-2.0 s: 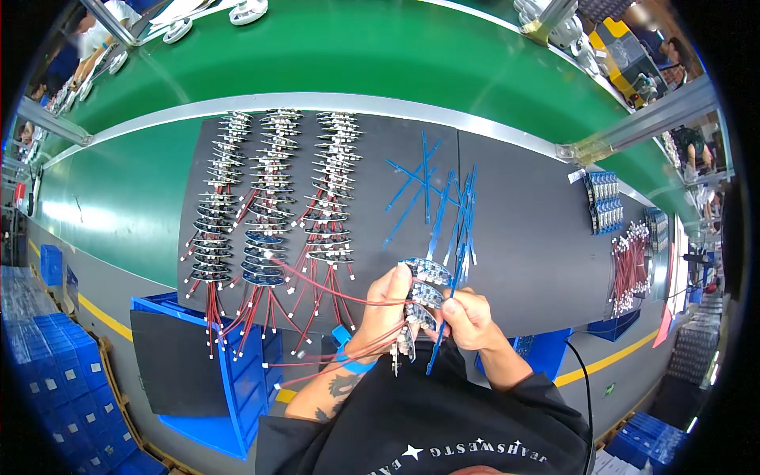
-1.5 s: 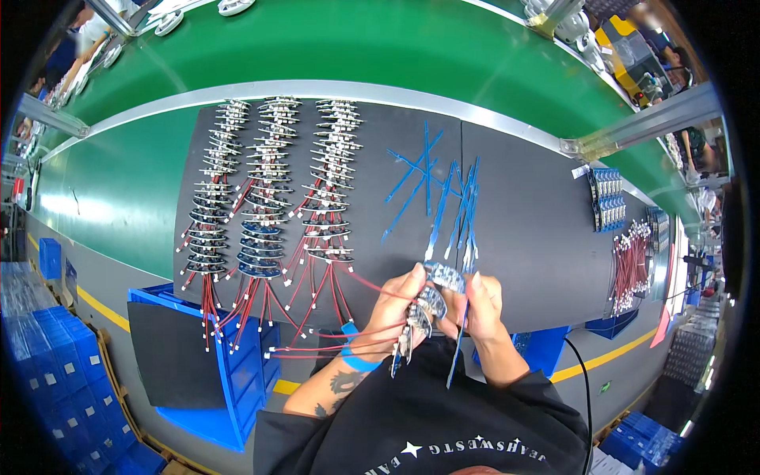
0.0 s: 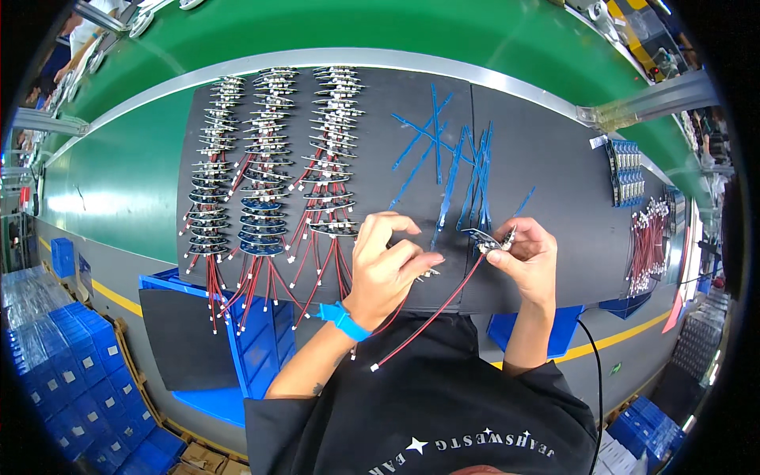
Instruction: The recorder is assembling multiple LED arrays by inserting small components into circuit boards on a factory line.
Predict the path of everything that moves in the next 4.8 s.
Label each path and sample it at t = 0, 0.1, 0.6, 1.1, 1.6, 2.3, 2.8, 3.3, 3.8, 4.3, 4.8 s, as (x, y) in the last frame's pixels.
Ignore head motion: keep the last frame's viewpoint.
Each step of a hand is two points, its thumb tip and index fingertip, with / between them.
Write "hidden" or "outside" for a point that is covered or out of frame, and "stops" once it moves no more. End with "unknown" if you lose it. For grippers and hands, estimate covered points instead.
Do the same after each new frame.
single curved blue circuit board: (484, 239) (482, 239) (477, 242) (405, 293) (407, 303) (428, 297) (339, 289) (313, 278) (346, 291) (391, 289) (398, 284)
left hand: (433, 260)/(415, 258) (432, 267)/(406, 265) (423, 279)/(402, 264) (378, 269)/(367, 266) (390, 314)/(383, 298) (408, 324)/(399, 298) (314, 292)/(326, 282) (294, 289)/(301, 265) (331, 305)/(336, 282) (375, 302)/(384, 284) (386, 303)/(390, 277)
right hand: (489, 256)/(500, 230) (489, 255)/(500, 230) (482, 258)/(493, 233) (406, 295)/(417, 280) (400, 319)/(409, 293) (430, 314)/(440, 281) (644, 233)/(653, 228) (637, 226)/(641, 224) (638, 225)/(641, 229) (641, 225)/(644, 227) (654, 217)/(657, 215)

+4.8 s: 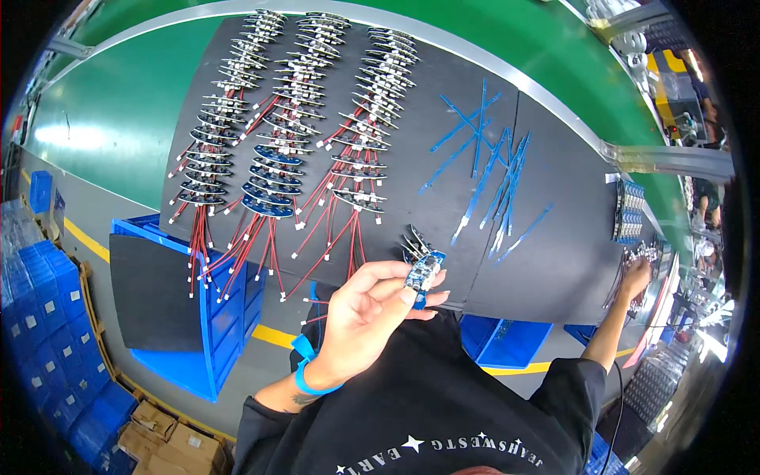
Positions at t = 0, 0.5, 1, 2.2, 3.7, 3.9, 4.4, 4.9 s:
bunch of curved circuit boards with red wires: (416, 245) (416, 245) (416, 245) (416, 245) (419, 255) (421, 267) stops
single curved blue circuit board: (424, 274) (433, 271) (432, 272) (428, 283) (407, 270) (413, 286) (417, 290) (421, 295)
red wire with white connectors: (635, 266) (446, 298) (443, 287) hidden hidden hidden hidden hidden
left hand: (409, 292)/(414, 265) (428, 294)/(430, 260) (416, 292)/(422, 264) (397, 305)/(415, 280) (397, 298)/(401, 281) (402, 306)/(405, 295) (403, 306)/(404, 294) (411, 305)/(411, 294)
right hand: (641, 258)/(644, 257) (454, 307)/(463, 293) (451, 293)/(457, 280) (426, 300)/(426, 298) (425, 279)/(433, 256) (430, 283)/(437, 259) (429, 290)/(436, 265) (430, 295)/(437, 269)

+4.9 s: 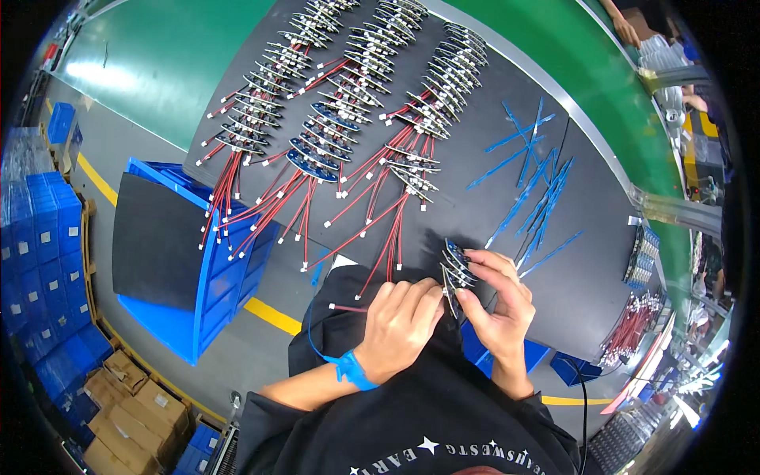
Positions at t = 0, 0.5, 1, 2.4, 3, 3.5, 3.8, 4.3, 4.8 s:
bunch of curved circuit boards with red wires: (458, 267) (405, 192) (398, 184) (370, 200) (378, 190) (377, 193) (388, 192) stops
single curved blue circuit board: (449, 292) (399, 220) (387, 208) (357, 223) (373, 211) (372, 210) (388, 215) stops
left hand: (435, 301)/(439, 288) (387, 229)/(381, 223) (374, 223)/(367, 217) (355, 235)/(347, 235) (375, 222)/(364, 219) (370, 226)/(356, 215) (369, 235)/(358, 214) (375, 284)/(383, 272) (400, 300)/(409, 292)
right hand: (458, 293)/(472, 268) (444, 196)/(450, 171) (438, 184)/(439, 161) (392, 235)/(395, 225) (410, 200)/(415, 189) (540, 217)/(578, 206) (521, 184)/(568, 187) (538, 174)/(560, 166) (528, 181)/(537, 165)

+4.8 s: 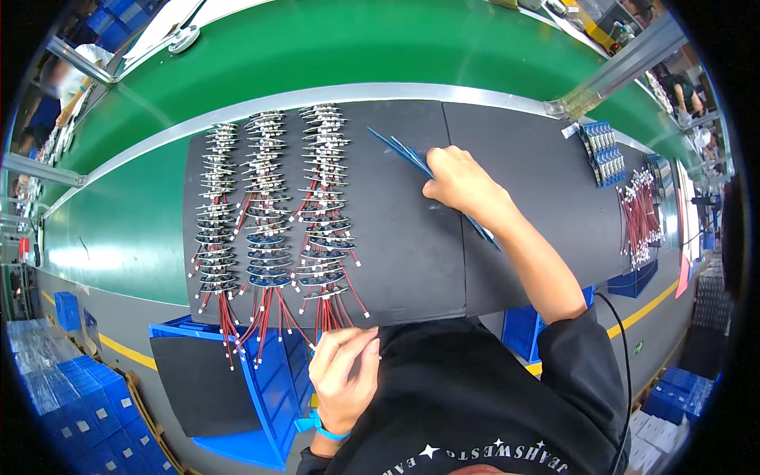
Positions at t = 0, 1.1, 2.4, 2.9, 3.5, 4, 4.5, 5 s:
bunch of curved circuit boards with red wires: (322, 273) (316, 269) (300, 271) (309, 265) stops
bunch of thin blue edge strips: (436, 180) (568, 316) hidden hidden hidden hidden hidden hidden
black foam mat with rows of circuit boards: (321, 209) (317, 211) (305, 213) (314, 211) stops
loose red and black wire with white connectors: (84, 248) (84, 248) (84, 248) (84, 248) (84, 248) (106, 246) (215, 266) (564, 281)
left hand: (371, 341)/(370, 333) (451, 302)/(435, 261) (431, 270)/(406, 244) (175, 332)/(160, 334) (127, 266)/(111, 258) (119, 277)/(101, 266) (100, 271)/(97, 267) (493, 336)/(499, 313)
right hand: (437, 182)/(437, 164) (565, 334)/(572, 331) (555, 237)/(552, 232) (523, 198)/(520, 183) (525, 203)/(523, 170) (518, 203)/(516, 177) (520, 200)/(518, 178) (521, 274)/(505, 292)

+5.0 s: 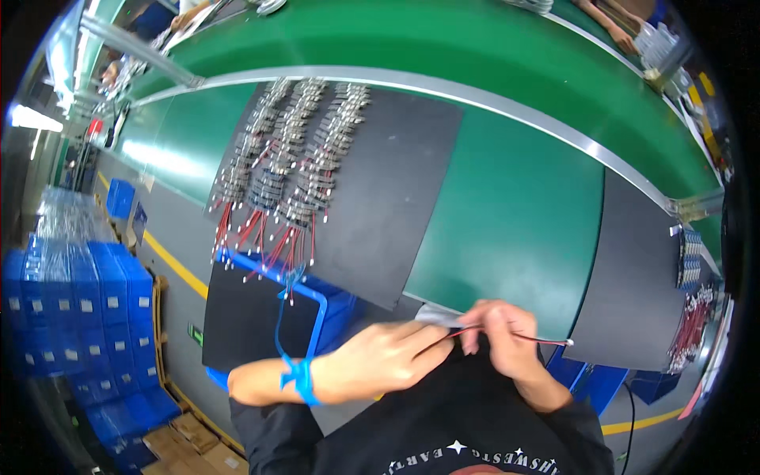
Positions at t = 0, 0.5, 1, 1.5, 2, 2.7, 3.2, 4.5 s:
single curved blue circuit board: (292, 278) (292, 278) (292, 278) (292, 278) (292, 270) (289, 250) (289, 228) hidden
plain black foam mat: (253, 318) (253, 318) (253, 318) (253, 318) (243, 332) (264, 324) (260, 320) (562, 207)
loose red and black wire with white connectors: (511, 334) (610, 391) hidden hidden hidden hidden hidden hidden
left hand: (424, 363)/(441, 341) (205, 228)/(246, 233) (209, 272)/(237, 260) (208, 393)/(241, 371) (247, 307)/(235, 304) (229, 289)/(206, 284) (223, 288)/(209, 288) (365, 286)/(356, 266)
right hand: (488, 309)/(461, 322) (614, 397)/(605, 387) (525, 386)/(531, 390) (327, 278)/(321, 269) (310, 270)/(310, 263) (301, 257)/(306, 248) (303, 242)/(309, 240) (669, 349)/(672, 329)

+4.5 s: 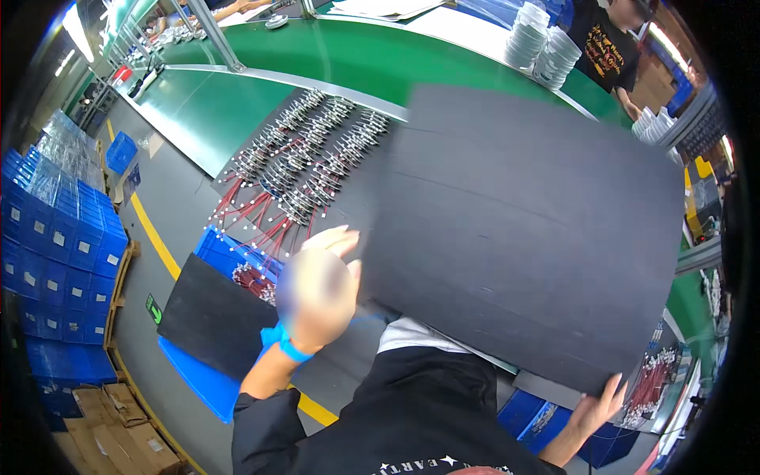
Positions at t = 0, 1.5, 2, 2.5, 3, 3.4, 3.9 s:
bunch of curved circuit boards with red wires: (299, 205) (292, 202) (279, 204) (251, 211) hidden hidden hidden
black foam mat with rows of circuit boards: (329, 172) (402, 224) (493, 285) (506, 311) (654, 388) (654, 388) hidden
plain black foam mat: (522, 232) (494, 315) (513, 331) (490, 325) (618, 381) (637, 378) (633, 391)
left hand: (354, 263)/(352, 242) (503, 392)/(496, 379) (482, 400)/(476, 389) (448, 375)/(440, 368) (581, 424)/(581, 421) (592, 424)/(600, 411) (607, 435)/(616, 423)
right hand: (620, 377)/(623, 362) (549, 383)/(539, 388) (586, 375)/(596, 357) (607, 404)/(617, 390) (604, 410)/(613, 394) (615, 413)/(623, 399) (618, 450)/(617, 448)

